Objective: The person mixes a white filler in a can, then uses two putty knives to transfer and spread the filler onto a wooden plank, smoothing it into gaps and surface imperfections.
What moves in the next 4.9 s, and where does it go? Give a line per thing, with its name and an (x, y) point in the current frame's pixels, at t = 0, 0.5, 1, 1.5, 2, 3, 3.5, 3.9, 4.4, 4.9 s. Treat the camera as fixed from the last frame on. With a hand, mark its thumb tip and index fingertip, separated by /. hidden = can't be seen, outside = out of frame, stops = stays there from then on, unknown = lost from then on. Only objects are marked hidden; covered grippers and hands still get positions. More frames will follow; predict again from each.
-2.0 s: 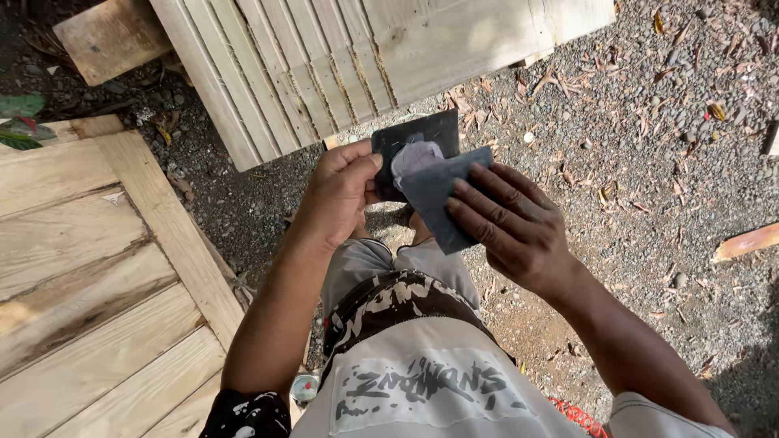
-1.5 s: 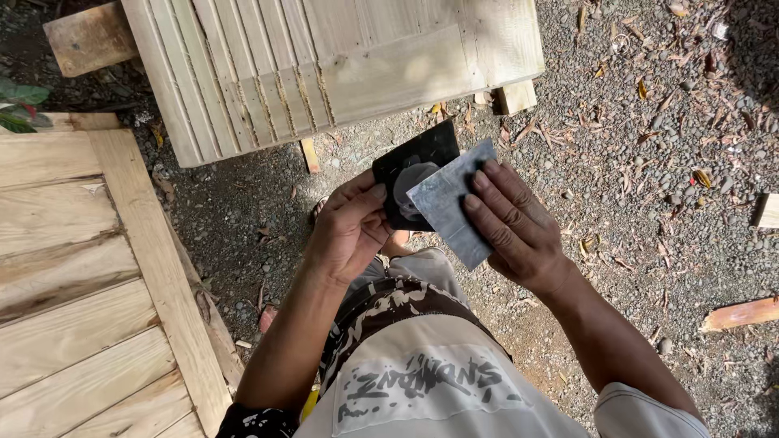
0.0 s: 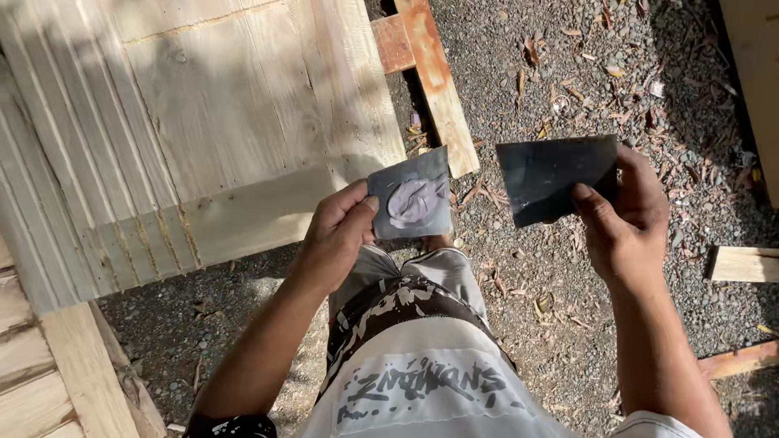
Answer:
metal putty blade with a blob of filler: (410, 195) (510, 197) (534, 177) (477, 122) (406, 81) outside (367, 41) (337, 173) (378, 150) (374, 167)
dark metal putty scraper: (557, 178) (585, 158) (607, 180) (546, 118) (451, 57) outside outside outside (316, 43) (311, 42)
left hand: (377, 199)/(395, 196) (478, 197)/(490, 199) (507, 182)/(516, 180) (445, 136)/(458, 129) (374, 93)/(388, 86) (391, 31)/(392, 19) (349, 78)/(352, 64) (342, 207)/(336, 199) (389, 184)/(376, 185) (384, 200)/(371, 204)
right hand: (583, 192)/(595, 164) (612, 152)/(597, 126) (632, 192)/(619, 162) (571, 123)/(538, 125) (482, 46)/(445, 50) outside outside outside (324, 29)/(321, 49) (311, 19)/(308, 37)

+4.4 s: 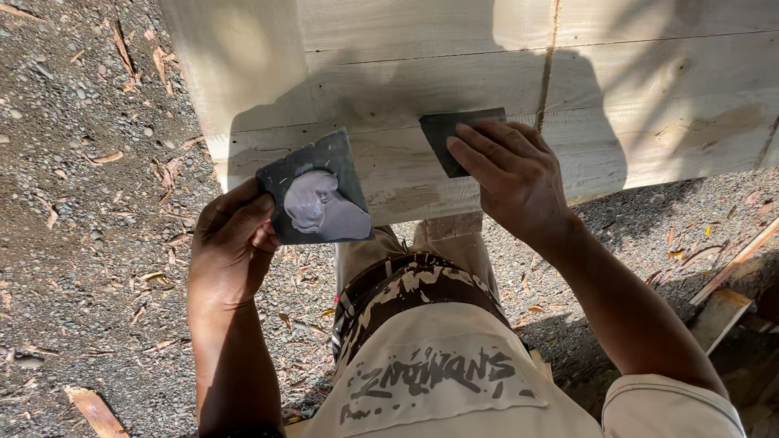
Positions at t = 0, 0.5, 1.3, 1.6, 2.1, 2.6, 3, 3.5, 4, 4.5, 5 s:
metal putty blade with a blob of filler: (314, 192) (292, 181) (257, 182) (209, 180) (147, 136) (120, 114) (127, 108) (125, 112) (101, 113) (93, 121) (91, 123)
dark metal putty scraper: (464, 139) (466, 135) (473, 134) (428, 133) (414, 147) (319, 129) (313, 152) (304, 144) (278, 156) (259, 161) (242, 154)
left hand: (261, 205)/(261, 184) (237, 192)/(233, 169) (203, 200)/(202, 179) (158, 205)/(151, 186) (97, 168)/(98, 140) (69, 146)/(79, 115) (78, 139)/(88, 110) (74, 141)/(88, 107) (54, 145)/(64, 114) (53, 157)/(61, 126) (50, 162)/(55, 135)
right hand: (476, 153)/(454, 145) (492, 142)/(472, 135) (486, 138)/(480, 122) (450, 140)/(438, 120) (431, 148)/(418, 114) (342, 137)/(331, 125) (329, 171)/(301, 153) (337, 151)/(314, 137) (308, 163)/(289, 150) (279, 188)/(244, 166) (261, 183)/(229, 161)

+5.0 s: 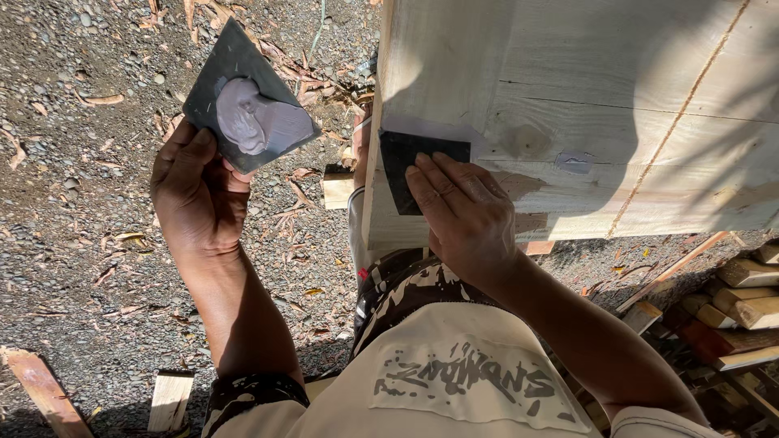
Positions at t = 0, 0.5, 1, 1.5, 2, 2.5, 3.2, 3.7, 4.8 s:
metal putty blade with a blob of filler: (247, 103) (244, 104) (276, 93) (279, 100) (310, 81) (331, 99) (330, 95) (265, 78) (229, 84)
dark metal putty scraper: (425, 170) (557, 116) (580, 115) (589, 136) (617, 145) (652, 144) (702, 119) (608, 95) (516, 127)
left hand: (200, 140)/(208, 110) (205, 133)/(213, 88) (235, 122)/(248, 81) (246, 123)/(254, 80) (279, 111)/(282, 63) (308, 125)/(309, 76) (288, 123)/(295, 82) (221, 105)/(232, 68) (180, 121)/(194, 84)
right hand: (433, 201)/(414, 177) (580, 136)/(561, 114) (595, 128)/(579, 114) (605, 147)/(583, 136) (632, 160)/(615, 149) (665, 156)/(650, 144) (703, 138)/(705, 120) (597, 125)/(610, 97) (531, 137)/(514, 121)

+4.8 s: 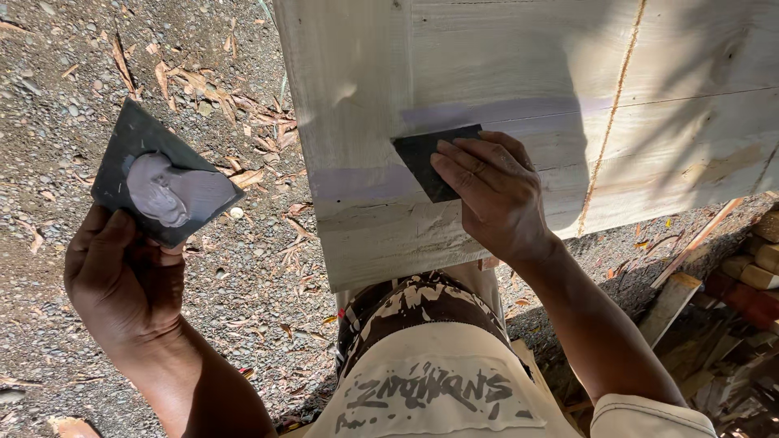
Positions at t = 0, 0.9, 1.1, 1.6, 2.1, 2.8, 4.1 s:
metal putty blade with a blob of filler: (161, 176) (254, 178) (361, 189) (433, 209) (539, 237) (686, 260) (668, 102)
dark metal putty scraper: (439, 161) (520, 168) (537, 170) (494, 236) (607, 261) outside outside
left hand: (119, 221)/(128, 185) (201, 212)/(203, 182) (305, 205)/(320, 181) (391, 229)/(409, 209) (499, 243)/(519, 224) (665, 261)/(668, 248) (640, 115)/(646, 112)
right hand: (458, 167)/(435, 156) (543, 175)/(539, 151) (553, 200)/(552, 175) (517, 265)/(511, 233) (612, 279)/(612, 263) outside outside/(776, 9)

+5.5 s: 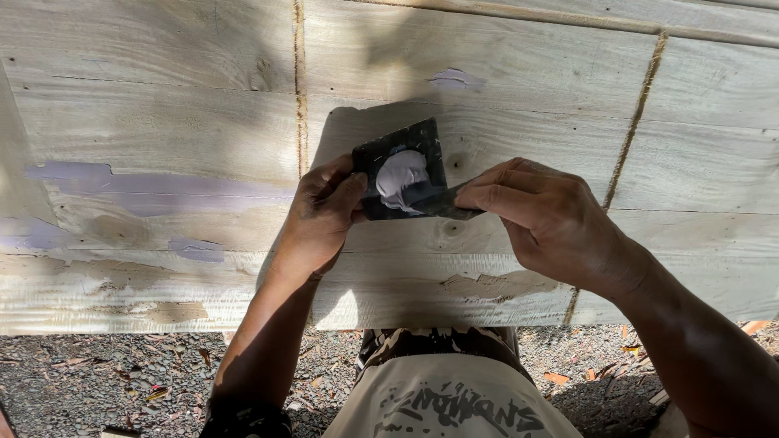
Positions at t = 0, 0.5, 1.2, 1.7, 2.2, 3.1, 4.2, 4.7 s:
metal putty blade with a blob of filler: (400, 173) (378, 158) (373, 159) (343, 162) (334, 175) (345, 186) (339, 190) (347, 200)
dark metal putty scraper: (443, 202) (480, 92) (468, 112) (461, 132) (488, 85) (492, 71) (504, 189) (473, 197)
left hand: (363, 175)/(379, 173) (336, 169)/(349, 161) (324, 174)/(335, 162) (298, 181)/(307, 174) (292, 193)/(299, 195) (301, 209)/(306, 198) (300, 216)/(308, 210) (309, 222)/(318, 223)
right hand: (490, 204)/(464, 203) (529, 104)/(505, 92) (474, 139)/(455, 123) (477, 150)/(452, 142) (505, 110)/(480, 112) (528, 95)/(491, 102) (525, 208)/(521, 187) (469, 219)/(454, 202)

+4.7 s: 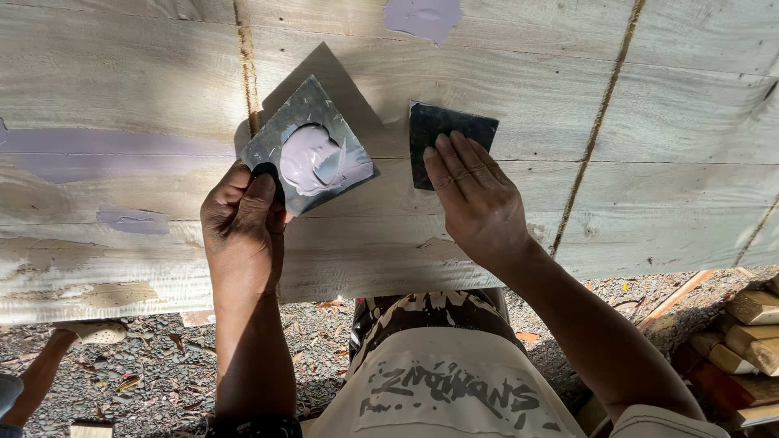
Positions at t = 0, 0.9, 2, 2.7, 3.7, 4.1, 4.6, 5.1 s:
metal putty blade with a blob of filler: (309, 150) (308, 149) (396, 267) (391, 261) (409, 243) (465, 243) (666, 268) (682, 198)
dark metal putty scraper: (450, 145) (512, 153) (467, 288) (479, 245) (452, 263) (514, 282) (696, 317) (767, 237)
left hand: (265, 176)/(276, 177) (264, 178)/(272, 183) (354, 282)/(370, 255) (356, 275)/(369, 278) (374, 249)/(386, 241) (434, 241)/(449, 235) (651, 263)/(644, 273) (649, 206)/(664, 210)
right hand: (447, 170)/(430, 151) (532, 172)/(526, 164) (487, 307)/(466, 306) (510, 242)/(490, 231) (497, 266)/(468, 267) (556, 296)/(529, 283) (716, 318)/(710, 311) outside

